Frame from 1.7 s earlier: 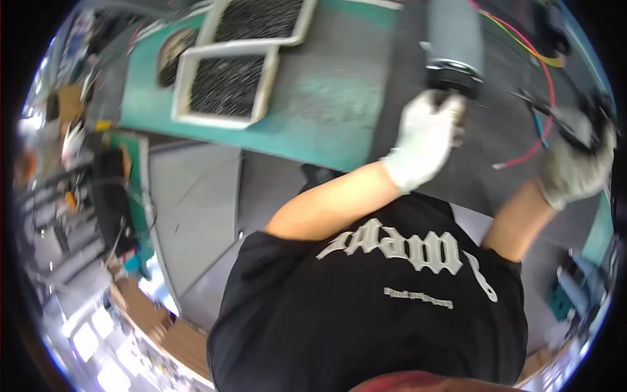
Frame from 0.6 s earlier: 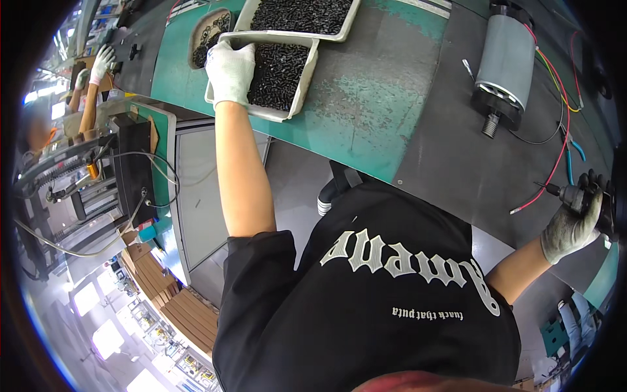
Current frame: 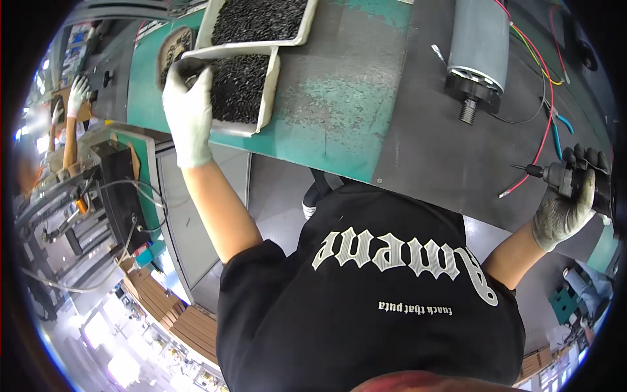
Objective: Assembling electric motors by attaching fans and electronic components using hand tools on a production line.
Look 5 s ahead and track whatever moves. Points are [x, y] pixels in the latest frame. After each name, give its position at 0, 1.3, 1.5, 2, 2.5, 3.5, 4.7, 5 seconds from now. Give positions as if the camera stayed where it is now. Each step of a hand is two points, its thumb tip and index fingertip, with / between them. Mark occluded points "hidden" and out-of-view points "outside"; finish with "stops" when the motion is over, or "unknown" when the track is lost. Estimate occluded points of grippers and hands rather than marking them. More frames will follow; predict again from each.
grey cylindrical motor with wires: [480, 41] [480, 41] [480, 41] [480, 41] [478, 73] [494, 75] [494, 46] [494, 46]
black pneumatic screwdriver: [576, 181] [566, 198] [580, 194] [566, 169] [555, 139] [592, 154] hidden hidden
blue-handled circlip pliers: [556, 122] [556, 122] [556, 122] [556, 122] [556, 122] [556, 122] [570, 134] [571, 137]
left hand: [208, 67]/[201, 61] [489, 140]/[486, 156] [485, 126]/[490, 147] [467, 113]/[475, 134] [488, 129]/[482, 140] [479, 112]/[495, 129] [173, 54]/[168, 55] [173, 54]/[166, 56]
right hand: [589, 176]/[596, 149] [576, 220]/[587, 182] [585, 207]/[595, 169] [602, 182]/[610, 150] unknown

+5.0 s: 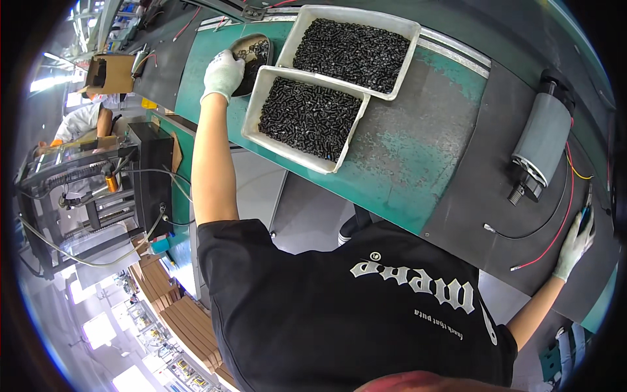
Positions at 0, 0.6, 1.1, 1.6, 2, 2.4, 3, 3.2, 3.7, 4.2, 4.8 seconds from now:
blue-handled circlip pliers: [587, 213] [586, 213] [588, 217] [591, 222] [565, 210] [576, 201] [577, 193] [575, 188] [574, 188] [571, 181] [577, 177]
small black circlip: hidden hidden hidden hidden [554, 145] [573, 178] [568, 164] [565, 159] [561, 158] [557, 152] [559, 147]
left hand: [239, 59]/[231, 59] [242, 58]/[234, 53] [243, 54]/[238, 48] [242, 51]/[232, 53] [532, 128]/[545, 122] [562, 166]/[570, 158] [559, 160]/[557, 142] [558, 156]/[555, 139] [556, 152]/[551, 138] [554, 148]/[548, 136] [539, 136]/[537, 127]

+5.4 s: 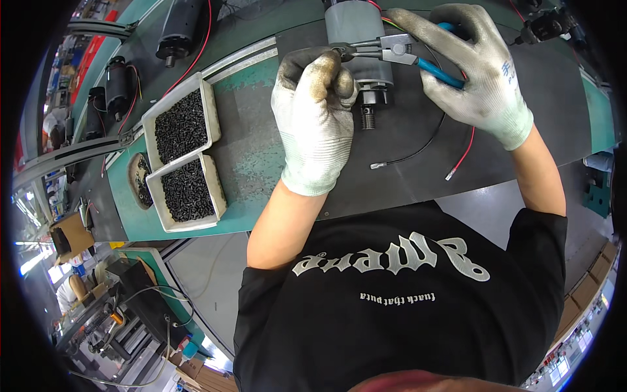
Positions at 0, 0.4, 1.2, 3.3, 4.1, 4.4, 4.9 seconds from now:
grey cylindrical motor with wires: [359, 45] [359, 45] [364, 48] [142, 61] stops
grey cylindrical motor with wires: hidden hidden hidden outside outside [323, 15] [346, 41]
blue-handled circlip pliers: [402, 50] [400, 54] outside [452, 38] stops
small black circlip: [345, 51] [346, 52] outside hidden hidden hidden hidden
left hand: [324, 59]/[324, 55] [330, 59]/[328, 54] outside [376, 174]/[359, 131] [303, 225]/[304, 205] [344, 142]/[312, 107] [274, 163]/[264, 150]
right hand: [437, 76]/[401, 10] [438, 78]/[400, 12] [414, 3]/outside outside outside [375, 62]/[390, 78] [377, 119]/[381, 132]

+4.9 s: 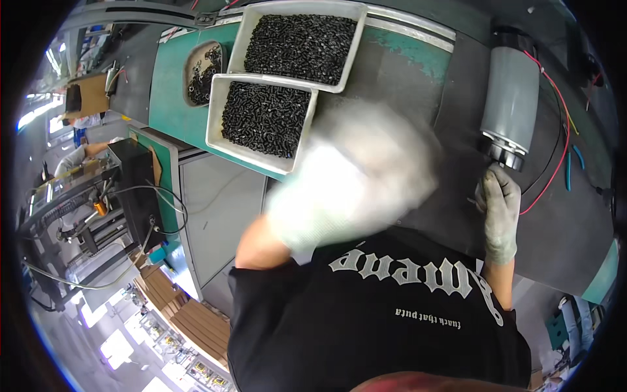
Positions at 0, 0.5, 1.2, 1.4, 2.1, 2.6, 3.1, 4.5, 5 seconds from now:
grey cylindrical motor with wires: [510, 96] [494, 88] [494, 88] [494, 88] [494, 88] [494, 88] [487, 118] [489, 120] [503, 102]
black pneumatic screwdriver: hidden hidden [585, 266] [587, 266] [593, 266] [580, 258] [565, 219] [543, 181] [562, 200]
small black screw: hidden hidden hidden [481, 200] [511, 194] [506, 207] [503, 192] hidden hidden
left hand: [403, 170]/[399, 150] [273, 28]/[264, 22] [294, 32]/[291, 23] [471, 211]/[485, 171] [500, 200]/[512, 184] [502, 204]/[505, 195] [476, 155]/[479, 161] [477, 162]/[483, 168] [292, 96]/[278, 96]

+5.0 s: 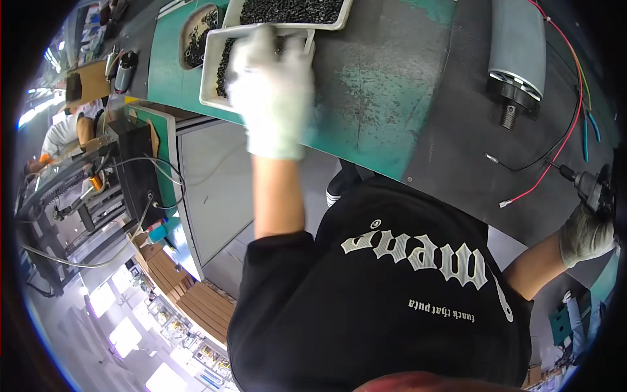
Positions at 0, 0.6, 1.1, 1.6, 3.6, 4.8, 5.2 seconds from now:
grey cylindrical motor with wires: [517, 47] [517, 47] [517, 47] [517, 47] [504, 64] [514, 44] [514, 44]
black pneumatic screwdriver: [585, 165] [593, 187] [590, 232] [595, 231] hidden hidden hidden
blue-handled circlip pliers: [589, 125] [589, 125] [589, 125] [589, 125] [589, 125] [603, 144] hidden
left hand: [297, 39]/[283, 41] [239, 48]/[227, 49] [473, 134]/[497, 131] [509, 144]/[519, 157] [504, 130]/[490, 117] [185, 32]/[178, 32] outside

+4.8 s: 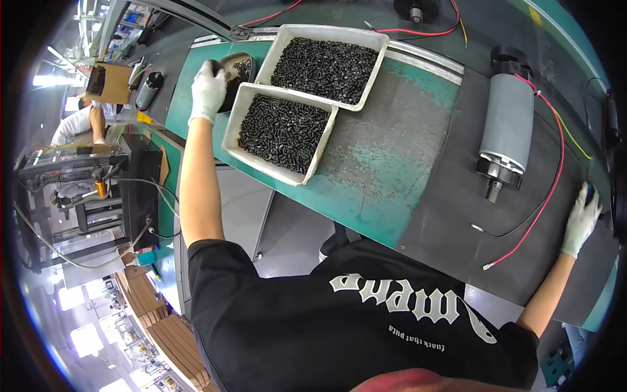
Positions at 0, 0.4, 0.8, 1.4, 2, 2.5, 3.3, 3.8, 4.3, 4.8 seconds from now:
grey cylindrical motor with wires: [507, 120] [507, 120] [507, 120] [507, 120] [507, 120] [507, 120] [499, 118] [530, 203] [526, 214] [503, 210]
blue-handled circlip pliers: [590, 194] [610, 211] [582, 205] [575, 186] [569, 185] [578, 190] [548, 104] [602, 247] [596, 249] [585, 198]
small black circlip: hidden hidden [551, 184] [542, 166] [545, 169] [556, 177] [548, 67] [575, 224] [562, 236] [530, 222]
left hand: [220, 70]/[213, 68] [318, 75]/[321, 58] [552, 174]/[555, 112] [530, 154]/[538, 111] [554, 156]/[566, 118] [568, 180]/[589, 146] [512, 55]/[475, 42] [533, 273]/[590, 168] [523, 280]/[570, 238] [531, 283]/[570, 237]
right hand: [585, 188]/[595, 184] [600, 211]/[609, 182] [586, 244]/[603, 160] [581, 220]/[591, 153] [584, 217]/[598, 154] [582, 224]/[597, 159] [546, 106]/[536, 98] [588, 269]/[607, 204] unknown

